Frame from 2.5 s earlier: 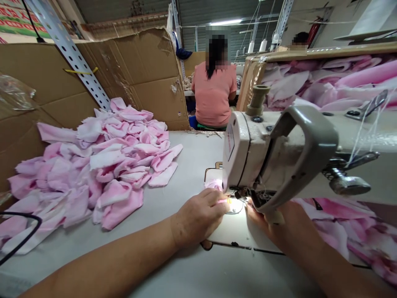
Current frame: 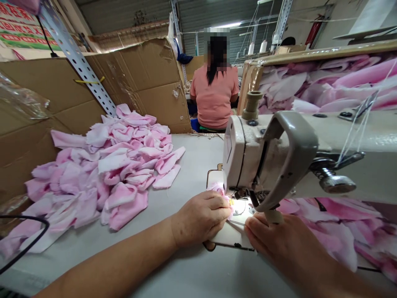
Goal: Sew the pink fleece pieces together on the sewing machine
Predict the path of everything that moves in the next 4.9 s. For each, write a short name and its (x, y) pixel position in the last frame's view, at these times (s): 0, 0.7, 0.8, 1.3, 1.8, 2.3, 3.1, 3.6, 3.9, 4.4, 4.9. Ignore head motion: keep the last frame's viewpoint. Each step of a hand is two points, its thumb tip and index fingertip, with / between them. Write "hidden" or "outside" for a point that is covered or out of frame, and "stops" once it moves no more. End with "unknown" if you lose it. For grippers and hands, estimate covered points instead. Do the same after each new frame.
gathered pink fleece piece: (221, 195) (217, 190) (217, 189) (222, 196) (223, 198) (224, 202) (226, 203) (224, 199) stops
metal tweezers: (238, 223) (244, 216) (244, 216) (242, 216) (239, 214) (239, 220) (240, 220) (244, 222) (245, 210) (244, 210) (243, 206)
left hand: (227, 217)/(227, 222) (228, 214)/(225, 221) (229, 214)/(227, 221) (216, 206)/(223, 209) (218, 204)/(220, 208) (224, 214)/(222, 215) (228, 221)/(231, 214) (231, 219)/(236, 220) (230, 219)/(236, 221) (228, 221)/(234, 218) (233, 228)/(232, 216)
right hand: (251, 227)/(262, 245) (257, 221)/(263, 233) (257, 221)/(263, 233) (258, 220)/(263, 230) (254, 218)/(259, 227) (251, 222)/(260, 236) (254, 224)/(262, 238) (260, 224)/(268, 237) (261, 218)/(273, 232) (259, 217)/(263, 228) (258, 209)/(254, 211)

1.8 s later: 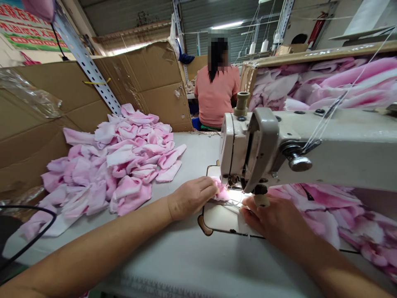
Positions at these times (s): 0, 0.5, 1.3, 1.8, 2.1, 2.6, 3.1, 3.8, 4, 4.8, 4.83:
metal tweezers: (234, 204) (234, 209) (235, 209) (239, 211) (240, 201) (240, 201) (239, 197) (244, 198) (242, 204) (235, 209) (235, 208)
left hand: (215, 194)/(217, 198) (221, 204)/(219, 205) (224, 209)/(227, 204) (227, 207)/(231, 208) (226, 207)/(232, 209) (224, 210)/(230, 208) (229, 216)/(228, 206) (218, 197)/(223, 201) (218, 197)/(222, 200) (222, 205)/(219, 206) (221, 204)/(218, 205)
right hand: (248, 208)/(252, 216) (245, 211)/(253, 223) (248, 212)/(255, 225) (254, 213)/(260, 224) (255, 208)/(265, 219) (253, 207)/(256, 217) (252, 199)/(249, 202) (257, 205)/(260, 212) (254, 209)/(252, 209) (246, 212)/(251, 224) (246, 211)/(250, 223)

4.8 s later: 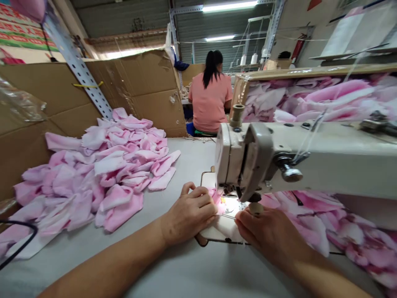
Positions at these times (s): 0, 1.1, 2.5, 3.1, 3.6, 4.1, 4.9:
metal tweezers: (230, 217) (368, 234) (290, 265) (280, 267) (277, 273) (266, 251) (244, 254)
small pink fleece petal: hidden hidden (265, 267) (255, 261) (257, 266) (244, 254) (233, 244)
left hand: (216, 213)/(213, 215) (222, 213)/(217, 217) (273, 273)/(261, 270) (263, 264)/(252, 255) (256, 273)/(259, 274) (254, 257)/(251, 267) (227, 238)/(228, 247)
right hand: (241, 220)/(245, 232) (381, 240)/(352, 219) (281, 270)/(274, 261) (299, 286)/outside (291, 286)/outside (282, 268)/(289, 296) (252, 271)/(257, 290)

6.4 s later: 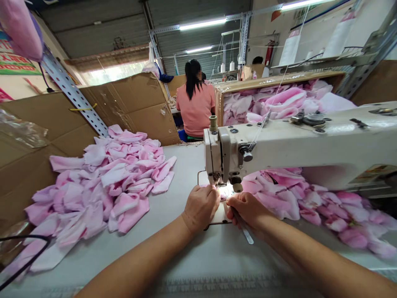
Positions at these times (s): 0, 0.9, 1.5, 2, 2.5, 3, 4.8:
gathered pink fleece piece: (218, 191) (214, 193) (211, 193) (212, 192) (212, 193) (213, 193) (209, 189)
metal tweezers: (244, 229) (238, 234) (239, 241) (236, 245) (239, 248) (232, 203) (230, 197)
left hand: (218, 196)/(218, 199) (213, 206)/(211, 207) (217, 207)/(217, 210) (216, 207)/(219, 209) (217, 208)/(222, 208) (217, 206)/(220, 208) (216, 206)/(217, 210)
right hand: (219, 200)/(222, 213) (214, 202)/(220, 219) (222, 213)/(223, 223) (223, 213)/(223, 221) (224, 215)/(224, 222) (243, 201)/(246, 210) (246, 196)/(240, 202)

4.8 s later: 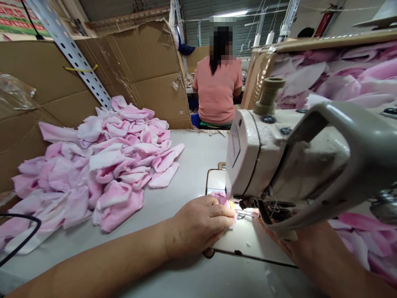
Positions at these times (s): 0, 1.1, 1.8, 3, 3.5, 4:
gathered pink fleece piece: (221, 200) (215, 199) (208, 218) (212, 213) (212, 197) (208, 202)
metal tweezers: (247, 213) (246, 209) (249, 218) (247, 219) (247, 212) (256, 215)
left hand: (229, 228)/(229, 233) (226, 218)/(225, 228) (231, 228)/(236, 225) (229, 229)/(233, 228) (226, 221)/(233, 221) (228, 222)/(234, 220)
right hand: (275, 220)/(263, 225) (263, 216)/(257, 223) (268, 230)/(257, 222) (266, 227)/(255, 223) (267, 219)/(259, 220) (269, 219)/(261, 220)

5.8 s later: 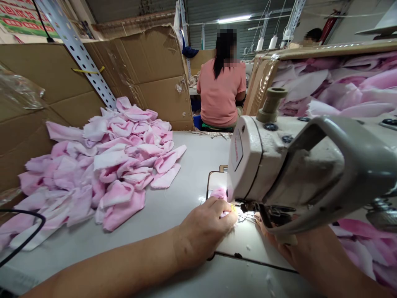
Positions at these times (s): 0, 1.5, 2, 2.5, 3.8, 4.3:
metal tweezers: (249, 216) hidden hidden outside (284, 273) outside
pale pink fleece piece: hidden hidden (171, 151) (172, 152) (201, 220) (201, 220)
bright pink fleece piece: hidden hidden hidden hidden (251, 262) (240, 284)

